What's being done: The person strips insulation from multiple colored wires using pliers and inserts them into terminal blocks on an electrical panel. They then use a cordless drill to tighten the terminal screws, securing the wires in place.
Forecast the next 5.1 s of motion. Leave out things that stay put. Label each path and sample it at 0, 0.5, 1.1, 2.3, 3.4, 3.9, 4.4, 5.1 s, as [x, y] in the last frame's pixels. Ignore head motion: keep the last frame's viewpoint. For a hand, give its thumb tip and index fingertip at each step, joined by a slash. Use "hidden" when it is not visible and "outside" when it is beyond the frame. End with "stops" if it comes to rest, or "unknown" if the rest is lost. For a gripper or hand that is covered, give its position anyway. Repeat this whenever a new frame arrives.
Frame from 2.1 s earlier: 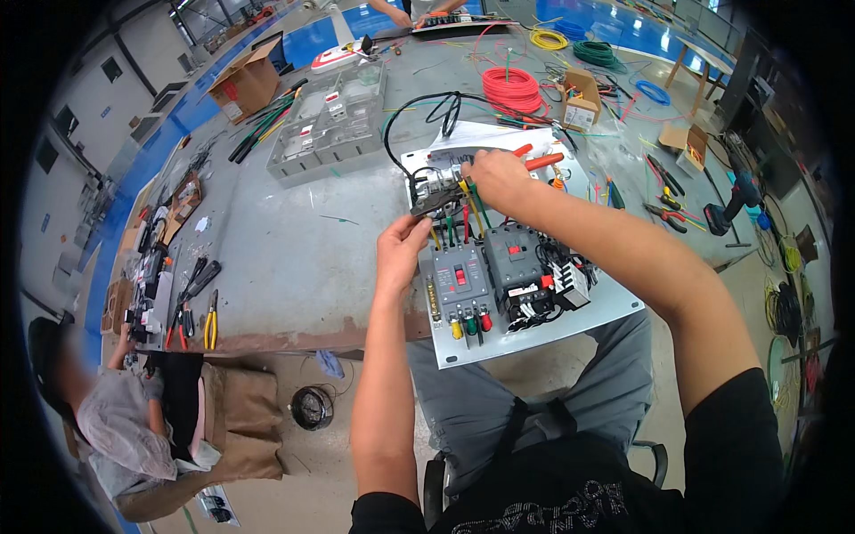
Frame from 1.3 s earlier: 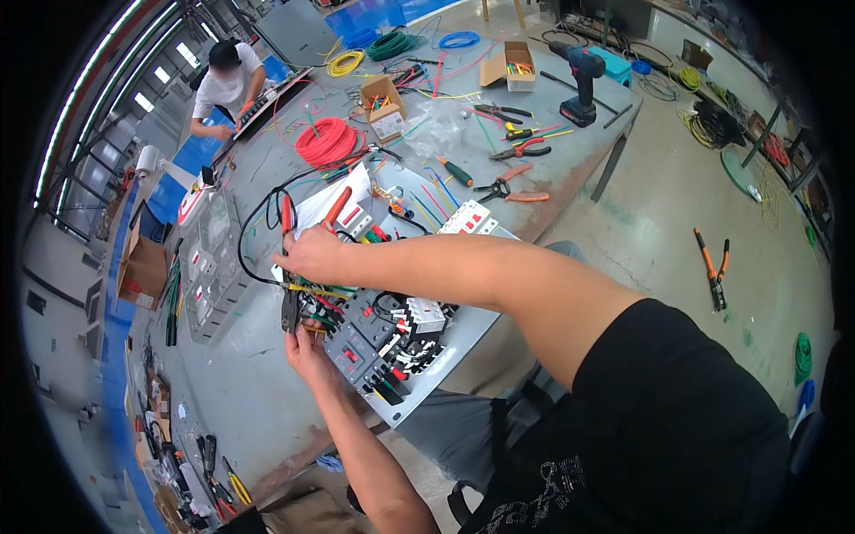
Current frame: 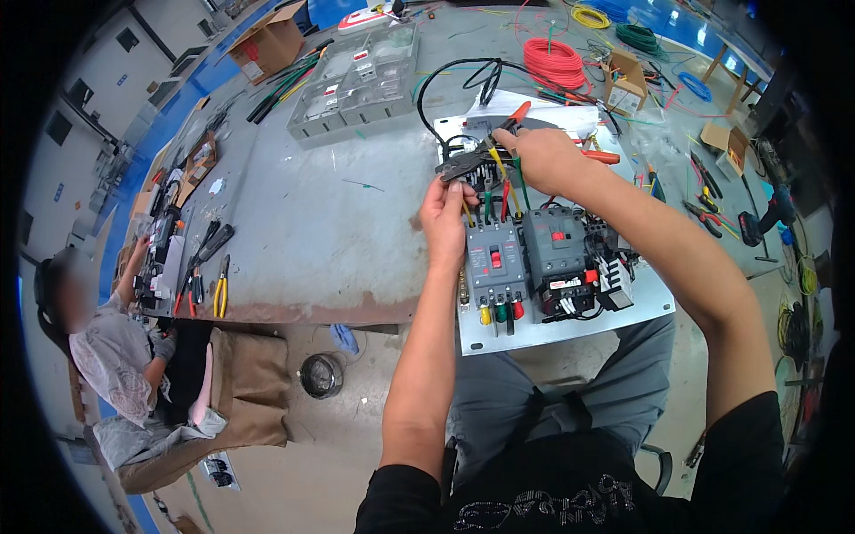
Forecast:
large red-handled crimping pliers: [502, 150] [591, 37] [697, 177] [677, 190] [675, 190] [677, 193] [678, 190] [675, 176]
left hand: [458, 182]/[459, 170] [465, 205]/[460, 181] [466, 204]/[459, 201] [479, 188]/[471, 193] [488, 185]/[478, 189] [485, 185]/[481, 183] [487, 183]/[482, 181] [444, 229]/[433, 210]
right hand: [524, 161]/[502, 137] [577, 41]/outside [701, 192]/[697, 166] [686, 210]/[685, 178] [682, 210]/[684, 178] [682, 209]/[685, 179] [683, 211]/[686, 180] [683, 195]/[684, 171]

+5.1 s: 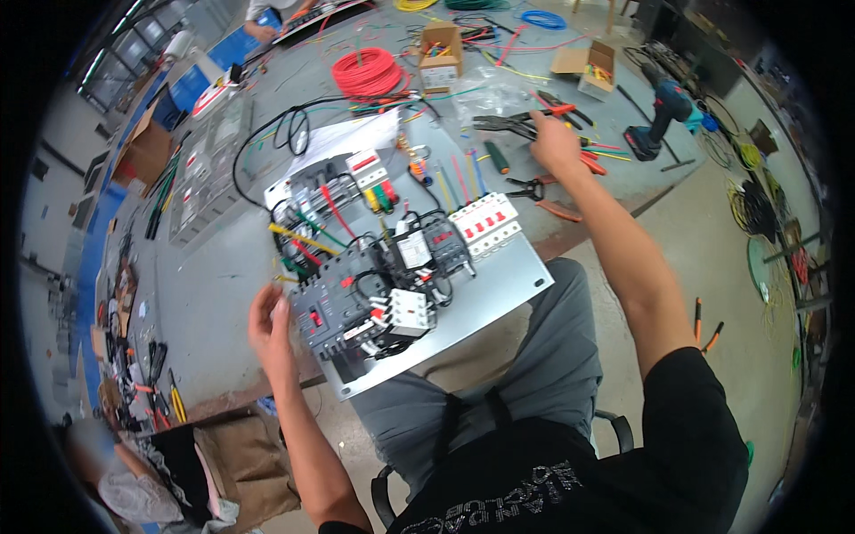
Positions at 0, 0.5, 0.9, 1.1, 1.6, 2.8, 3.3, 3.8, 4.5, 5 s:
large red-handled crimping pliers: [524, 127] [519, 123] [509, 124] [508, 109] [508, 117] stops
orange-handled wire stripper: [541, 194] [541, 194] [541, 194] [541, 194] [541, 194] [541, 194] [541, 194] [541, 194] [582, 181] [507, 356]
bunch of short red, green and yellow wires: [608, 151] [608, 151] [608, 151] [608, 151] [600, 153] [509, 312] [528, 321] [518, 342] [471, 353] [457, 381]
left hand: [282, 301]/[273, 285] [304, 362]/[295, 349] [309, 376]/[298, 362] [313, 375]/[301, 361] [397, 415]/[388, 402] [517, 317]/[525, 289] [541, 334]/[551, 327] [519, 341]/[533, 335] [480, 344]/[491, 335] [470, 377]/[478, 367]
right hand: [542, 142]/[535, 116] [525, 143]/[528, 117] [513, 140]/[514, 119] [510, 110]/[504, 97] [609, 159]/[607, 153] [539, 346]/[526, 340] [583, 302]/[529, 310] [527, 314]/[517, 309] [593, 180]/[569, 177] [505, 381]/[487, 327]

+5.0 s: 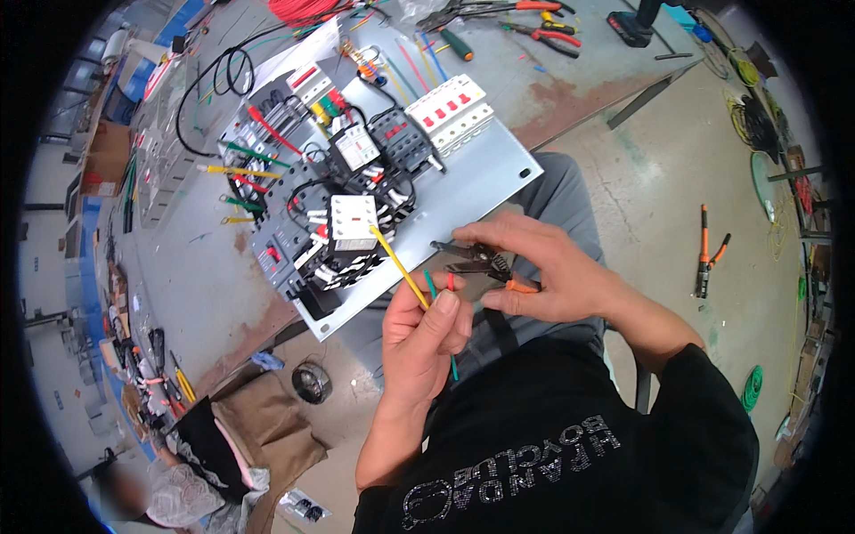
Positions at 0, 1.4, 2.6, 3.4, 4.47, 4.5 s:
orange-handled wire stripper: [492, 264] [468, 303] [465, 306] [471, 309] [482, 267] [480, 268]
bunch of short red, green and yellow wires: [430, 302] [412, 321] [409, 324] [410, 326] [435, 340] [437, 341]
left hand: [446, 295]/[455, 282] [422, 315]/[431, 298] [423, 314]/[425, 299] [429, 318]/[432, 306] [421, 326]/[451, 313] [425, 327]/[453, 314]
right hand: [493, 296]/[462, 230] [488, 307]/[442, 276] [485, 313]/[439, 276] [487, 314]/[441, 280] [474, 294]/[449, 252] [472, 293]/[448, 249]

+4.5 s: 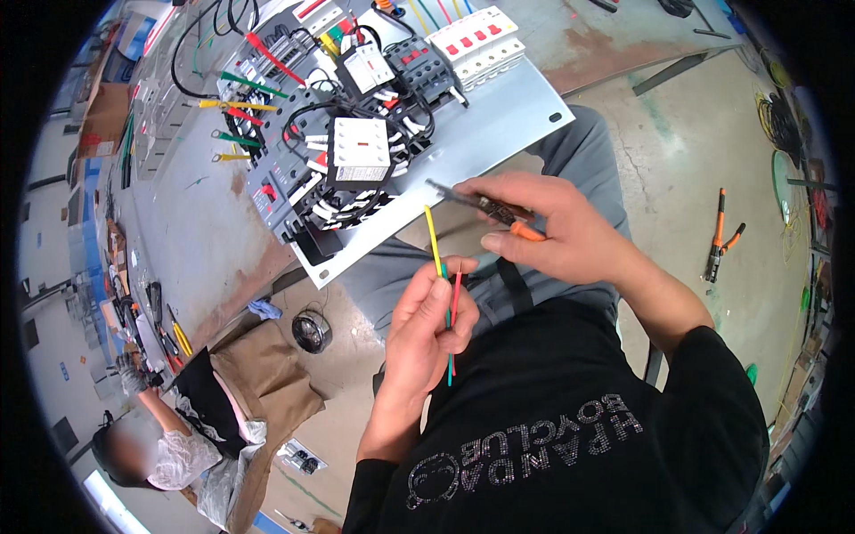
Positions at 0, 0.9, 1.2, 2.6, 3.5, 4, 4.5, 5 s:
orange-handled wire stripper: [502, 214] [498, 238] [498, 237] [485, 238] [499, 267] stops
right hand: [492, 242]/[467, 189] [516, 254]/[479, 199] [515, 256]/[482, 203] [475, 283]/[435, 237] [521, 274]/[474, 231] [518, 274]/[473, 230] [514, 278]/[476, 233] [512, 282]/[477, 234]

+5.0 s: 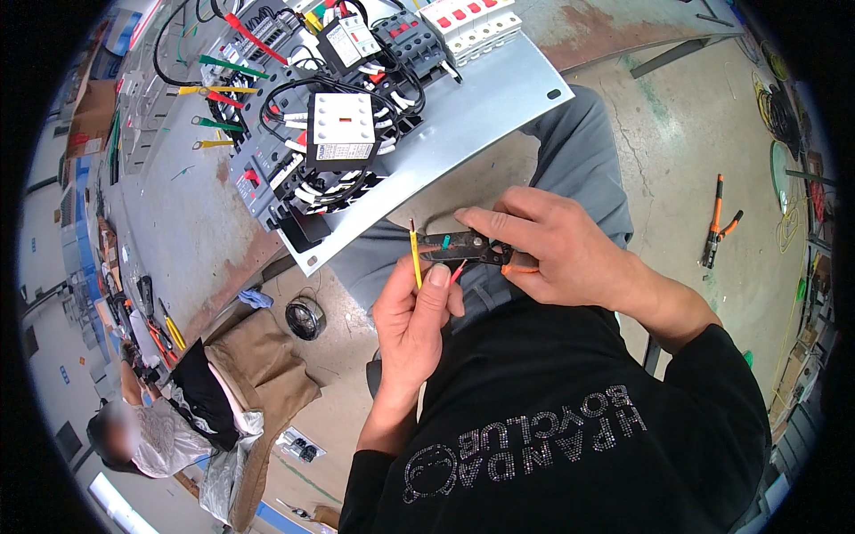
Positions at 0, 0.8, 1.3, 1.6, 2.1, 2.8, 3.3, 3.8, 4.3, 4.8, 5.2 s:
orange-handled wire stripper: [493, 251] [495, 250] [494, 248] [494, 248] [499, 248] [501, 192] [511, 155] [461, 202] [490, 262] [501, 271] [481, 291]
bunch of short red, green and yellow wires: [432, 279] [436, 278] [435, 276] [435, 276] [442, 278] [447, 281] [471, 276] [475, 290] [418, 266] [425, 283] [444, 309]
left hand: [439, 269]/[452, 250] [446, 267]/[456, 251] [441, 267]/[454, 248] [442, 265]/[455, 246] [448, 265]/[464, 264] [446, 261]/[467, 251] [476, 272]/[499, 264] [479, 274]/[499, 271] [393, 255]/[405, 241] [384, 282]/[390, 274] [440, 316]/[430, 273]
right hand: [509, 266]/[471, 216] [508, 265]/[472, 216] [508, 260]/[472, 215] [508, 258]/[471, 215] [513, 253]/[476, 214] [489, 238]/[455, 184] [488, 200]/[460, 145] [456, 245]/[428, 217] [480, 305]/[453, 234] [497, 285]/[468, 261] [498, 301]/[462, 291]

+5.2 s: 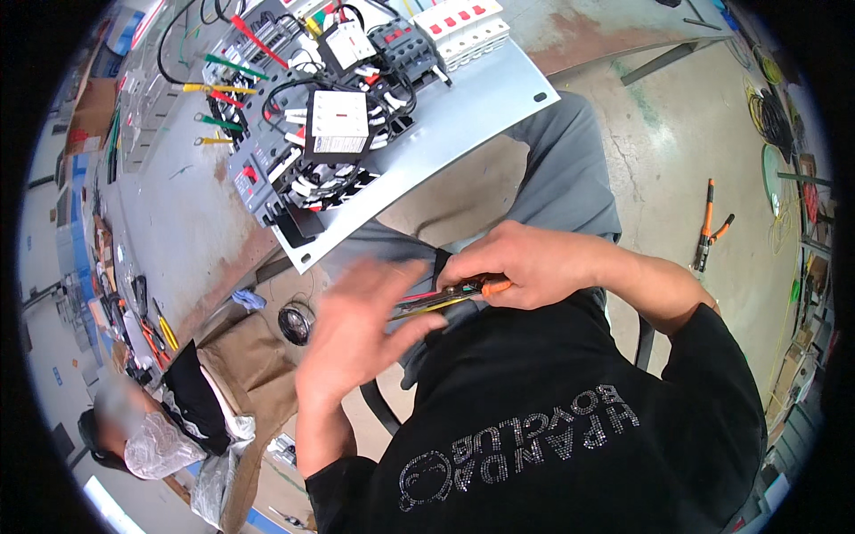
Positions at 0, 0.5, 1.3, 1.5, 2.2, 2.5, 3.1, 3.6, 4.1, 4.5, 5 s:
orange-handled wire stripper: [470, 287] [484, 203] [482, 245] [481, 252] [480, 253] [483, 254] [545, 139] [498, 217] [483, 231] [487, 251] [491, 255]
bunch of short red, green and yellow wires: [434, 304] [456, 264] [424, 285] [425, 286] [420, 286] [423, 287] [427, 288] [432, 288] [437, 291] stops
left hand: [429, 311]/[421, 269] [459, 277]/[473, 276] [428, 273]/[433, 245] [431, 279]/[434, 247] [432, 273]/[433, 254] [433, 275]/[434, 256] [425, 262]/[443, 243] [411, 250]/[446, 245] [430, 252]/[451, 254] [429, 259]/[442, 244] [431, 266]/[446, 250]
right hand: [487, 297]/[451, 287] [472, 241]/[447, 203] [493, 257]/[454, 216] [498, 259]/[453, 220] [498, 265]/[457, 227] [498, 261]/[459, 226] [533, 165]/[510, 134] [489, 238]/[463, 203] [494, 247]/[462, 211] [500, 257]/[463, 222] [502, 265]/[462, 232]

